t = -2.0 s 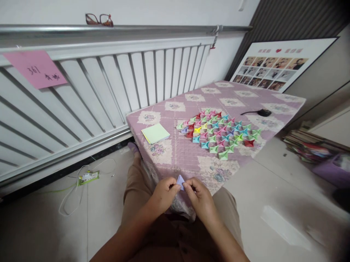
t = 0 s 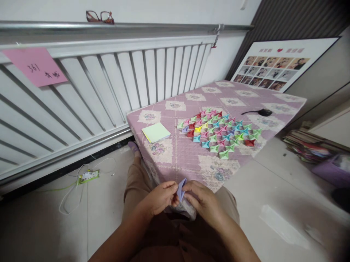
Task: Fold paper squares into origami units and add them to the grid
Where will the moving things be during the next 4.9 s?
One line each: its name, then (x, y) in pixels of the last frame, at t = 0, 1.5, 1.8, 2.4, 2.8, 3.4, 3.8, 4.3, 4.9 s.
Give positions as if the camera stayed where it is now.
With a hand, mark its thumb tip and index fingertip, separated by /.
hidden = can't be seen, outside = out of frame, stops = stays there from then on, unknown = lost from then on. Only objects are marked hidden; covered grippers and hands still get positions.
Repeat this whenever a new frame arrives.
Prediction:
lavender origami paper: (181, 189) (179, 187) (182, 186) (181, 186) (181, 183) (180, 178) stops
left hand: (179, 185)/(180, 191) (181, 191)/(181, 192) (182, 190)/(180, 195) (182, 191)/(182, 193) (181, 186)/(182, 189) (177, 175)/(180, 176) stops
right hand: (184, 194)/(180, 194) (184, 183)/(184, 185) (186, 181)/(186, 185) (184, 179)/(185, 185) (185, 179)/(184, 182) (183, 175)/(181, 174) (185, 177)/(182, 175) (185, 177)/(182, 175) (184, 176)/(183, 177)

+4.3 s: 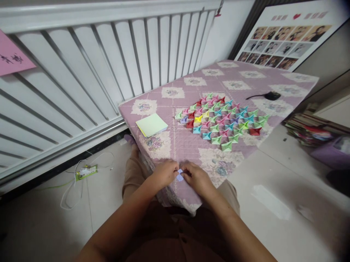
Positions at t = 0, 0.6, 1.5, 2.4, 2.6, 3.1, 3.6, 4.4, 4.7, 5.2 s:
left hand: (176, 172)/(178, 171) (177, 172)/(178, 172) (175, 174)/(177, 175) (176, 179)/(180, 177) (176, 183)/(181, 177) (174, 187)/(180, 178) (177, 176)/(176, 173) (176, 177)/(178, 173) (177, 178)/(181, 173) (180, 174)/(178, 175)
right hand: (185, 174)/(181, 172) (183, 173)/(183, 174) (185, 174)/(183, 177) (186, 181)/(180, 178) (185, 178)/(182, 177) (184, 172)/(186, 162) (184, 173)/(183, 165) (184, 178)/(181, 173) (185, 178)/(184, 178) (186, 173)/(184, 174)

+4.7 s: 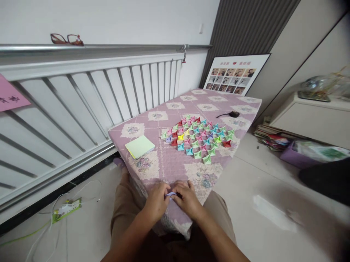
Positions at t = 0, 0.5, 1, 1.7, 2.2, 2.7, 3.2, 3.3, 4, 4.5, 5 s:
left hand: (166, 195)/(169, 189) (168, 190)/(167, 192) (169, 197)/(169, 199) (167, 193)/(165, 196) (167, 192)/(164, 195) (168, 191)/(164, 192) (168, 192)/(164, 191) (168, 193)/(164, 191) (168, 198)/(167, 196) (168, 196)/(168, 196) (163, 192)/(167, 193)
right hand: (172, 195)/(172, 194) (173, 189)/(172, 191) (174, 195)/(174, 196) (173, 190)/(177, 194) (172, 189)/(178, 194) (172, 187)/(177, 192) (173, 189)/(176, 189) (173, 190)/(174, 187) (173, 198)/(173, 193) (174, 196)/(174, 196) (177, 191)/(177, 193)

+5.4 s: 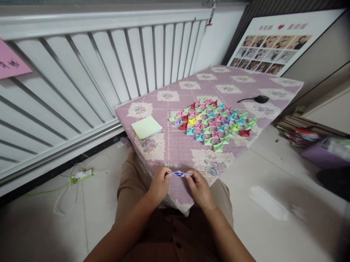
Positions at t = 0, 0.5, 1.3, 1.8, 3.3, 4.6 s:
lavender origami paper: (179, 174) (177, 174) (172, 173) (177, 173) (194, 166) (248, 137)
left hand: (168, 174)/(172, 174) (168, 174)/(171, 173) (168, 174)/(171, 172) (171, 176)/(171, 176) (174, 149)/(176, 146) (178, 150)/(178, 146)
right hand: (186, 175)/(185, 177) (182, 176)/(180, 170) (177, 172)/(173, 169) (192, 176)/(189, 176) (196, 175)/(195, 176) (247, 142)/(244, 144)

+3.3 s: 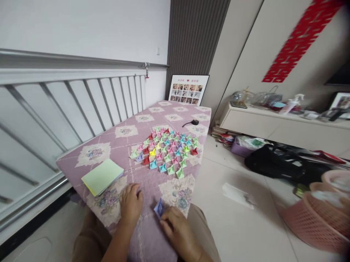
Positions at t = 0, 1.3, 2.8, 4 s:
lavender origami paper: (159, 209) (194, 157) (190, 157) (190, 157)
left hand: (138, 191)/(140, 185) (142, 191)/(142, 184) (142, 189)/(143, 181) (106, 174)/(107, 178)
right hand: (164, 218)/(163, 221) (194, 160)/(194, 163) (155, 199)/(153, 193) (154, 198)/(153, 193)

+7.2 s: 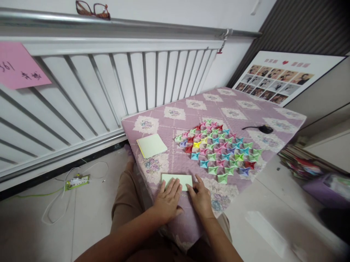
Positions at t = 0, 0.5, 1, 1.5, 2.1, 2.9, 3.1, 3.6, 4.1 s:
right hand: (189, 184)/(195, 174) (189, 184)/(194, 175) (188, 183)/(192, 175) (188, 183)/(192, 176) (188, 184)/(191, 177) (190, 184)/(191, 177) (192, 185)/(191, 178) (182, 193)/(179, 187) (176, 190)/(178, 189)

